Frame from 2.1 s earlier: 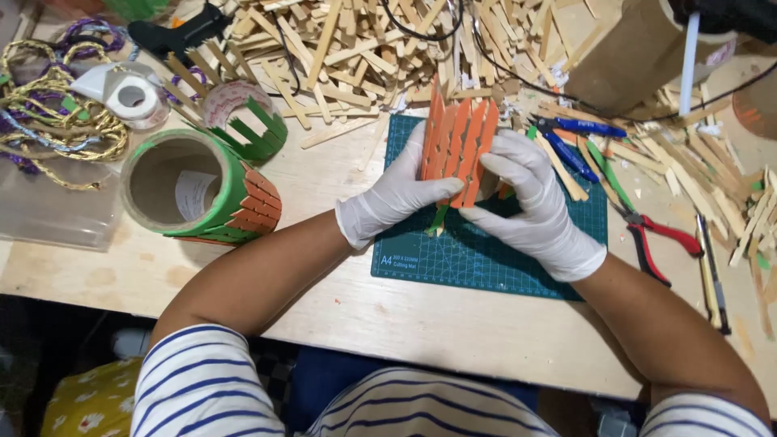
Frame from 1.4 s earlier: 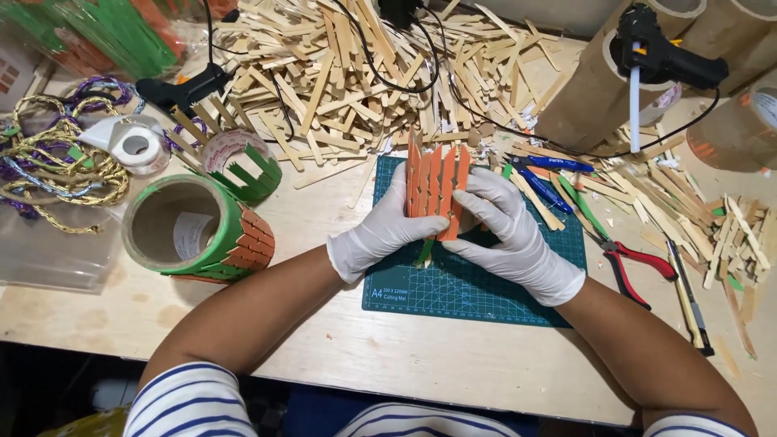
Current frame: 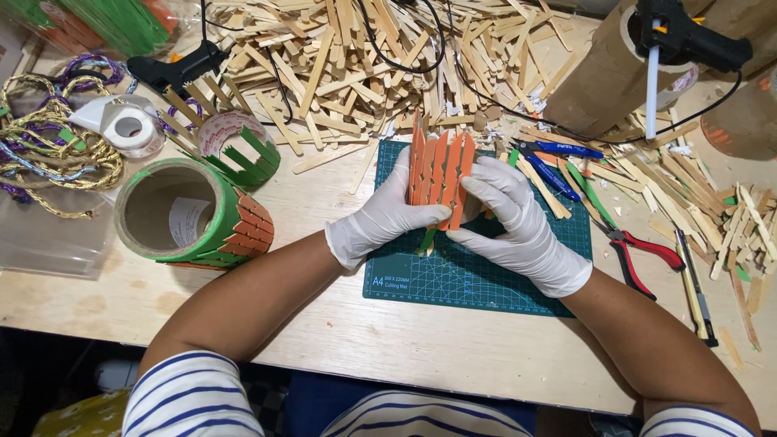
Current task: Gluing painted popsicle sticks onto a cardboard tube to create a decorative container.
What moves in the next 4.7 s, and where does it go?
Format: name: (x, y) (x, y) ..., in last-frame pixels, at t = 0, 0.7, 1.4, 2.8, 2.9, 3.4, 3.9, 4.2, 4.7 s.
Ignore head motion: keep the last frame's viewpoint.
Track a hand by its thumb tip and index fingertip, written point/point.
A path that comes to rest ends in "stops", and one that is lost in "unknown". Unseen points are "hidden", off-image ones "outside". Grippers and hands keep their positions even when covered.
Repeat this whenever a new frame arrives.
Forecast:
right hand: (441, 227)/(459, 177) (447, 226)/(464, 179) (441, 233)/(466, 188) (440, 226)/(461, 181) (440, 226)/(460, 182) (442, 227)/(461, 180) (436, 235)/(461, 169) (457, 212)/(478, 164) (447, 213)/(460, 177)

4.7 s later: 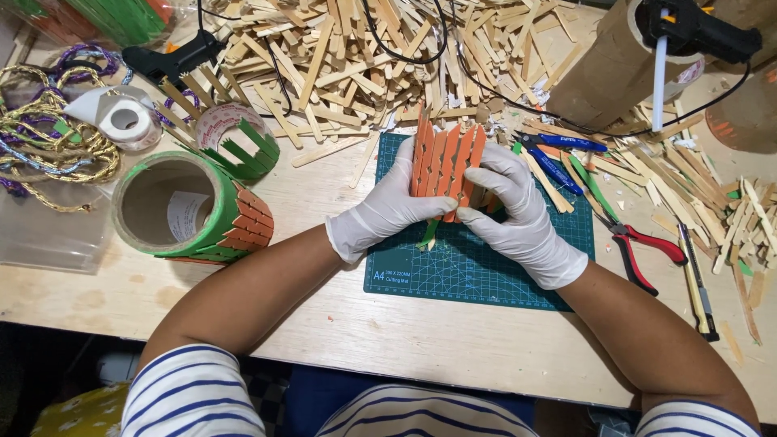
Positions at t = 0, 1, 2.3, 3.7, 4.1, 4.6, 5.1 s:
black hot glue gun with glue stick: (691, 27) (691, 27) (700, 76) (540, 212) (537, 210) (536, 213) (529, 221)
left hand: (461, 206)/(442, 135) (454, 200)/(440, 132) (452, 193)/(436, 126) stops
right hand: (450, 206)/(464, 170) (606, 152)/(594, 133) (707, 137)/(725, 30) (507, 227)/(502, 218) (510, 222)/(501, 221) (511, 226)/(498, 220) (502, 238)/(491, 232)

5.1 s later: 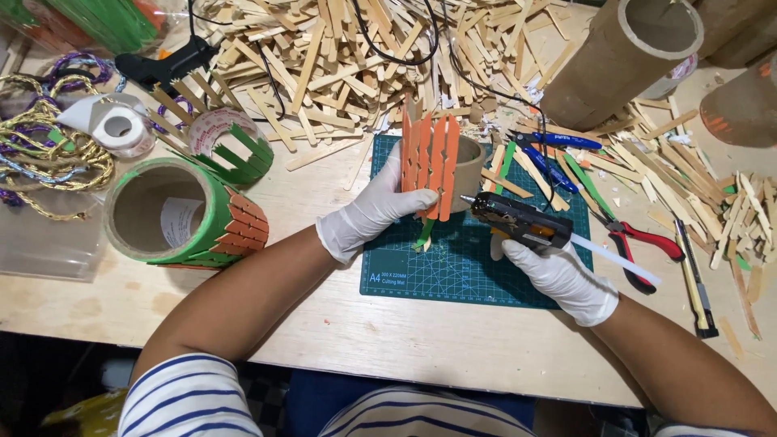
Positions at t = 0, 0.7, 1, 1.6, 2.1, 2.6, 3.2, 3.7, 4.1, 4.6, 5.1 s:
right hand: (496, 237)/(484, 231) (496, 223)/(486, 235) (493, 221)/(485, 226) (498, 225)/(486, 225) (498, 229)/(496, 229) (498, 222)/(503, 205) (494, 240)/(497, 218) (496, 230)/(508, 205) (501, 230)/(512, 203) (499, 228)/(504, 205) (498, 228)/(500, 212)

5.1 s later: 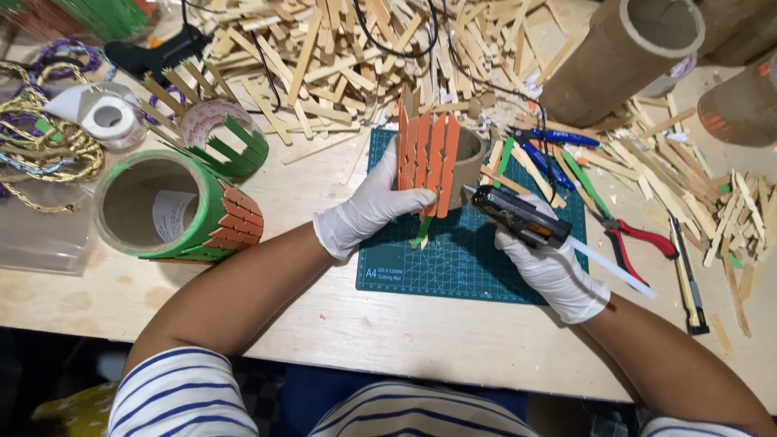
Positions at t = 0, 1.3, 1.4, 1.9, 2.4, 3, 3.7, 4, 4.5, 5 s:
black hot glue gun with glue stick: (521, 216) (522, 217) (521, 217) (523, 219) (523, 218) (524, 217) (522, 216) (521, 217) (515, 221) (531, 195)
right hand: (495, 225)/(498, 210) (494, 228)/(490, 217) (496, 228)/(493, 215) (496, 228)/(500, 209) (498, 229)/(495, 211) (495, 227)/(499, 208) (495, 227)/(502, 210) (492, 226)/(496, 217) (500, 231)/(503, 208) (531, 215)/(538, 166)

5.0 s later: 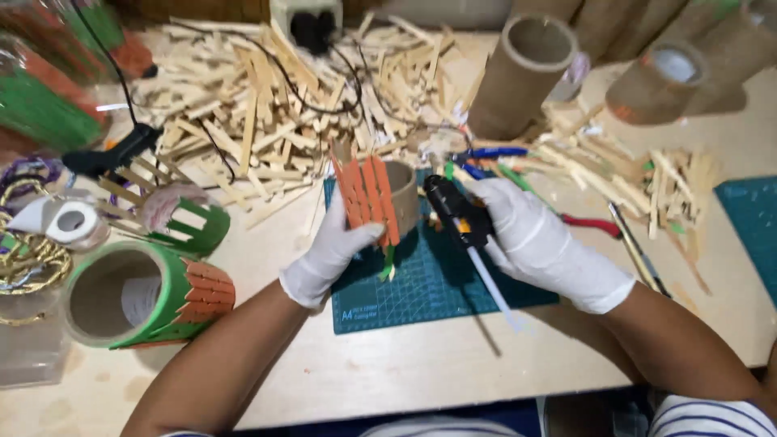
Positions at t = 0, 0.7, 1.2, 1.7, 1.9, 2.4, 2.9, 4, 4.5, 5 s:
short cardboard tube with orange sticks: (381, 198) (376, 194) (381, 195) (381, 200) (380, 201) (381, 201) (378, 197) (358, 191) (365, 192) (365, 189)
black hot glue gun with glue stick: (456, 212) (541, 29) (557, 40) stops
left hand: (390, 221)/(366, 161) (381, 220)/(361, 164) (387, 223)/(362, 165) (386, 225)/(359, 164) (382, 227)/(364, 171) (384, 225)/(364, 170) (385, 225)/(362, 168) (372, 217)/(375, 183) (376, 215)/(364, 179) (379, 202)/(373, 179)
right hand: (472, 228)/(464, 185) (595, 57)/(552, 23) unknown

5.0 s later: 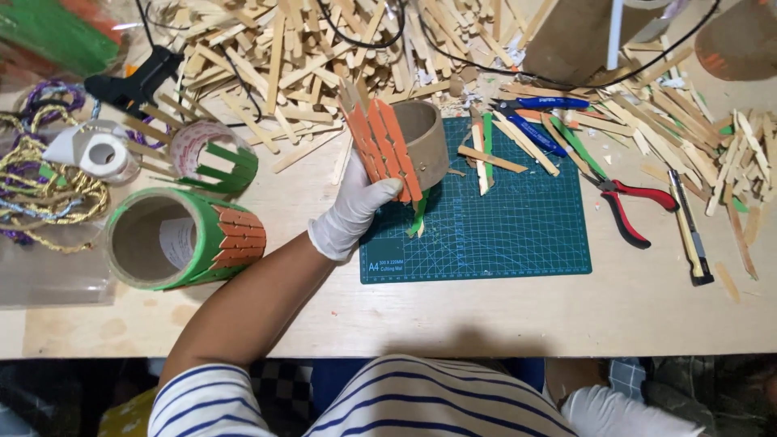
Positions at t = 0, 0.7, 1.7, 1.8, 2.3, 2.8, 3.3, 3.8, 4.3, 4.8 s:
short cardboard tube with orange sticks: (399, 146) (395, 143) (413, 158) (414, 161) (418, 165) (418, 164) (421, 161) (422, 160) (415, 157) (414, 157)
orange popsicle stick: hidden hidden (485, 179) (482, 183) (474, 183) (457, 181) (457, 180) (503, 144) (515, 173) hidden
left hand: (413, 162)/(409, 133) (403, 172)/(405, 129) (417, 190)/(393, 118) (419, 193)/(396, 119) (423, 197)/(401, 121) (421, 195)/(406, 116) (420, 190)/(409, 122) (417, 186)/(409, 123) (412, 184)/(403, 121) (404, 178)/(398, 119)

